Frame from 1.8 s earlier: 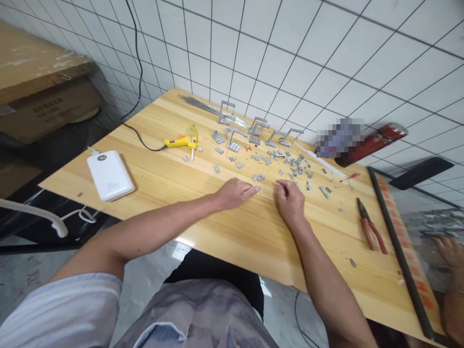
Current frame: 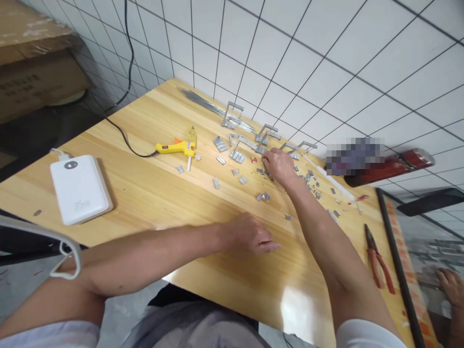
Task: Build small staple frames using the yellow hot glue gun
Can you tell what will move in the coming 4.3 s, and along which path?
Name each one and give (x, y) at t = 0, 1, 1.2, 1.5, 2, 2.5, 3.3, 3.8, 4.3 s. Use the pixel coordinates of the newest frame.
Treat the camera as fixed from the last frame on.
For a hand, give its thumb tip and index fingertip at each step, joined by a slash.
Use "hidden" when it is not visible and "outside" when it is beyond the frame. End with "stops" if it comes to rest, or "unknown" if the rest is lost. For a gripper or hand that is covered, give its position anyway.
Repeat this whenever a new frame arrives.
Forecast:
left hand: (279, 248)/(258, 244) (279, 245)/(257, 243) (278, 244)/(257, 243) (276, 241)/(253, 241) (276, 239)/(249, 238) (274, 234)/(259, 235) (274, 224)/(257, 229) (281, 254)/(276, 229) (273, 281)/(275, 243)
right hand: (266, 157)/(263, 160) (268, 163)/(264, 165) (269, 163)/(263, 161) (297, 183)/(293, 182) (329, 224)/(324, 223) (333, 231)/(331, 229) (271, 237)/(264, 230) (257, 251)/(252, 243) (251, 259)/(242, 249)

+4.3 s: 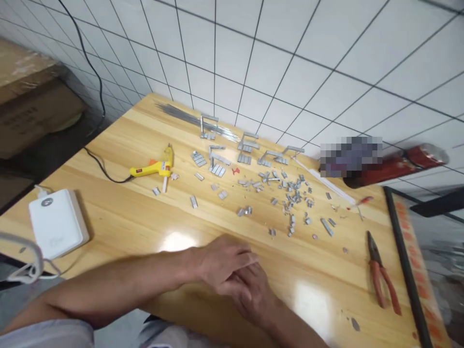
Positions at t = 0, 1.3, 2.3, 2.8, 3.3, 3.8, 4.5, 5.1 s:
left hand: (249, 308)/(257, 261) (248, 265)/(253, 252) (258, 263)/(252, 266) (260, 265)/(256, 267) (254, 265)/(254, 268) (250, 263)/(253, 264) (261, 261)/(256, 265) (259, 258)/(253, 263)
right hand: (228, 283)/(216, 274) (227, 262)/(221, 256) (224, 263)/(221, 253) (222, 273)/(223, 267) (227, 277)/(224, 272) (224, 277)/(221, 272) (227, 269)/(225, 267) (350, 246)/(343, 239)

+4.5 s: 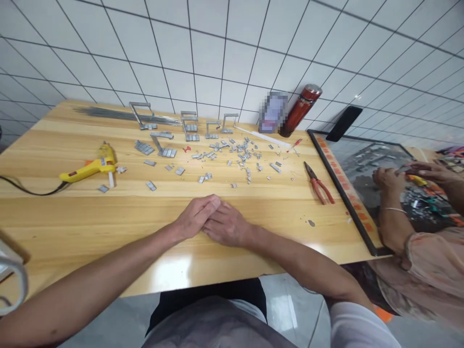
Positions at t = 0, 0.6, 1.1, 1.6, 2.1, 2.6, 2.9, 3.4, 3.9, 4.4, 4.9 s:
small silver staple piece: (289, 180) (292, 179) (293, 179) (295, 182) (292, 180) (298, 182) (308, 170) (305, 162) (298, 160) stops
right hand: (201, 227)/(201, 228) (294, 176)/(290, 175) (296, 177)/(292, 177) (297, 179)/(295, 178) (296, 180)/(290, 181) (300, 179)/(296, 178) (307, 171)/(306, 168) (306, 164)/(303, 163) (301, 160)/(297, 160) stops

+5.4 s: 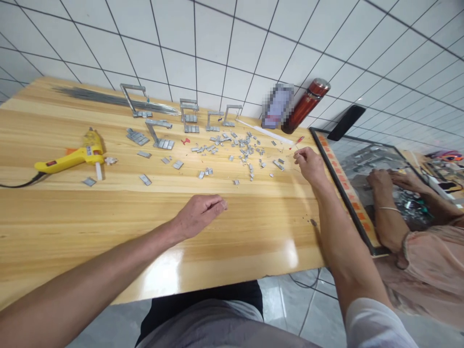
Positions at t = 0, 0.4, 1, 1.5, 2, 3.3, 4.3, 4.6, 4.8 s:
small silver staple piece: (296, 159) (230, 201) (284, 161) (296, 157) hidden hidden hidden hidden hidden
left hand: (226, 203)/(218, 216) (229, 204)/(228, 204) (224, 198)/(221, 212) (224, 199)/(219, 213) (224, 199)/(218, 212) (225, 204)/(217, 216) stops
right hand: (295, 157)/(293, 156) (234, 202)/(231, 205) (281, 163)/(282, 161) (298, 157)/(296, 158) (303, 155)/(301, 154) (308, 170)/(304, 171) (294, 160)/(292, 164) (277, 148)/(275, 152) (275, 146)/(272, 149)

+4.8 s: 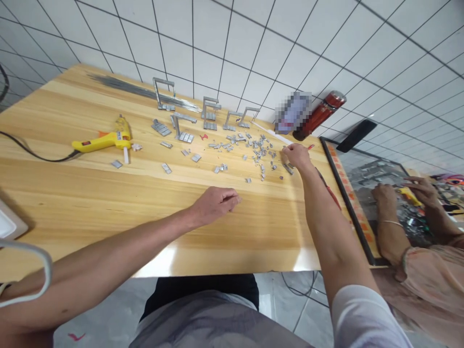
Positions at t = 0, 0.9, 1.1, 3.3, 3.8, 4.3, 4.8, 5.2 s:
right hand: (286, 151)/(283, 154) (313, 176)/(309, 178) (315, 181)/(311, 182) unknown

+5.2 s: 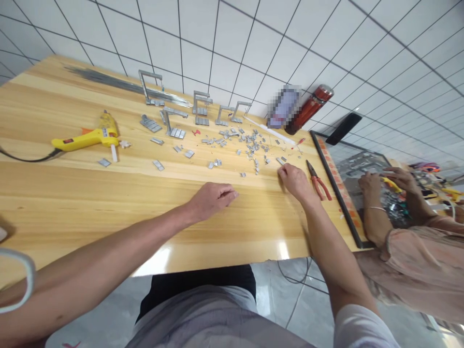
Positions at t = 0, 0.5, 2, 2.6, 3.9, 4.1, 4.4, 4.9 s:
left hand: (236, 194)/(226, 205) (236, 194)/(227, 205) (236, 194)/(227, 205) (236, 193)/(226, 204) (244, 194)/(239, 202) unknown
right hand: (283, 170)/(279, 173) (296, 163)/(293, 163) (298, 161)/(297, 163) (258, 159)/(254, 160) (151, 128)/(147, 127) (140, 135)/(135, 137) (137, 139)/(132, 143) (142, 136)/(136, 140)

